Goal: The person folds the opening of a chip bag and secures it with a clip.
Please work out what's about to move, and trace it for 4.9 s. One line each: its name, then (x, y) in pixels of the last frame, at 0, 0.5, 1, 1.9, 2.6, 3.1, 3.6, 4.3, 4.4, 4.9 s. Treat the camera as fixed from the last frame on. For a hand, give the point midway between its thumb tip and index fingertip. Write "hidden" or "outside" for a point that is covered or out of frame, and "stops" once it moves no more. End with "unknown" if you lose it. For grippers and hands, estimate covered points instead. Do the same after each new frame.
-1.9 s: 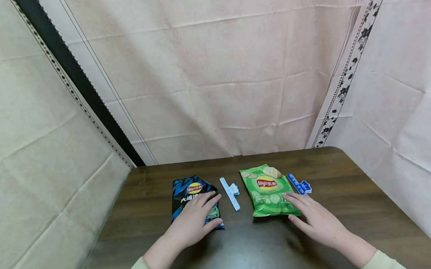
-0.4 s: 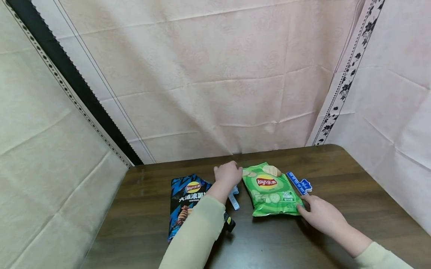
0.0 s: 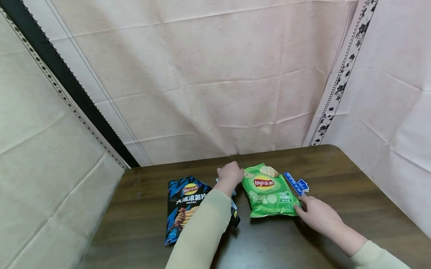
left hand: (238, 167) (241, 169) (242, 168) (242, 162) (247, 154) (250, 154) (249, 157) (260, 165) (263, 165) (269, 163)
right hand: (294, 203) (295, 204) (294, 204) (294, 208) (293, 212) (293, 211) stops

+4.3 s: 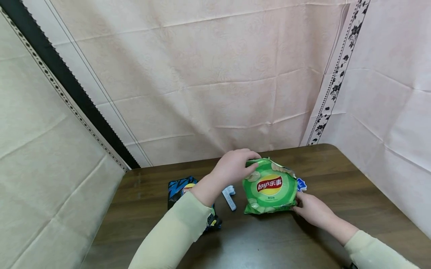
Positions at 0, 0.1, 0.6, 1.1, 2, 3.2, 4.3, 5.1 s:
left hand: (258, 163) (261, 163) (267, 161) (268, 161) (269, 162) (269, 164) (265, 165) (264, 163)
right hand: (290, 206) (290, 206) (289, 205) (288, 205) (287, 205) (294, 177) (288, 184) (288, 182)

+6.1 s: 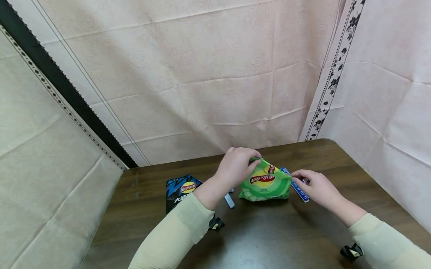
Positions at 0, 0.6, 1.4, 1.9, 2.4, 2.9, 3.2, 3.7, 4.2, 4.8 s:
dark blue and white bag clip: (296, 185) (296, 185) (296, 185) (296, 186) (296, 185) (298, 185) (298, 183) (298, 179) (297, 174) (290, 172)
right hand: (290, 178) (300, 176) (301, 182) (300, 181) (299, 178) (298, 182) (300, 180) (302, 176) (303, 171) (300, 172)

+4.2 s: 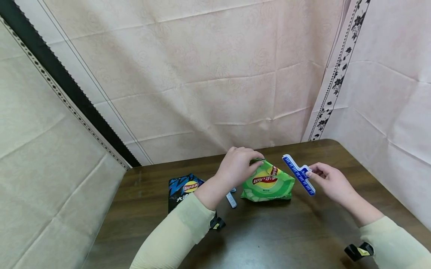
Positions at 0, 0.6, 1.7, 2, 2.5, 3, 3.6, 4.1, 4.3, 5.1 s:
dark blue and white bag clip: (300, 174) (295, 173) (287, 175) (285, 174) (281, 174) stops
right hand: (306, 172) (302, 173) (294, 174) (291, 173) (287, 171) (286, 171) stops

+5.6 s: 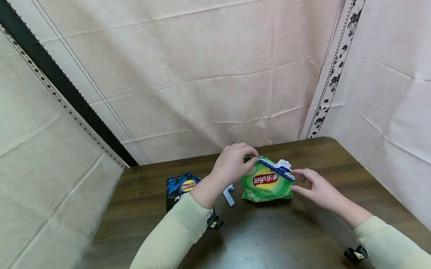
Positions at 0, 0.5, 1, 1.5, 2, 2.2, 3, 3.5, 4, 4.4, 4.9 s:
dark blue and white bag clip: (278, 169) (278, 169) (277, 168) (277, 164) (273, 160) (273, 159) (272, 163) (271, 169) stops
left hand: (256, 159) (256, 160) (255, 158) (255, 153) (250, 147) (249, 146) (251, 159) (251, 166) (252, 168) (248, 165) (242, 163)
right hand: (289, 179) (286, 197) (286, 197) (288, 198) (293, 200) (293, 199) (296, 199) (296, 198) (295, 196) (295, 195) (295, 186)

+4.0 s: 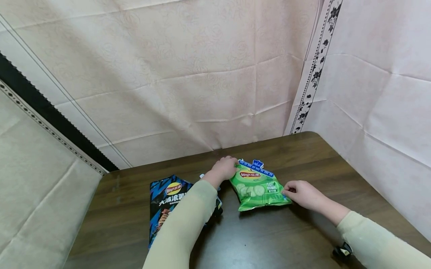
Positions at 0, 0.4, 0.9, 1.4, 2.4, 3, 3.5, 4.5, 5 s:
black and blue Lay's chip bag: (171, 201) (171, 201) (171, 201) (171, 201) (171, 201) (171, 201) (171, 201) (171, 201) (153, 216)
left hand: (238, 167) (234, 164) (228, 163) (211, 170) (179, 177) (157, 181) (149, 184) stops
right hand: (281, 194) (281, 193) (280, 184) (270, 181) (243, 190) (222, 204) (212, 220) (202, 228) (203, 228)

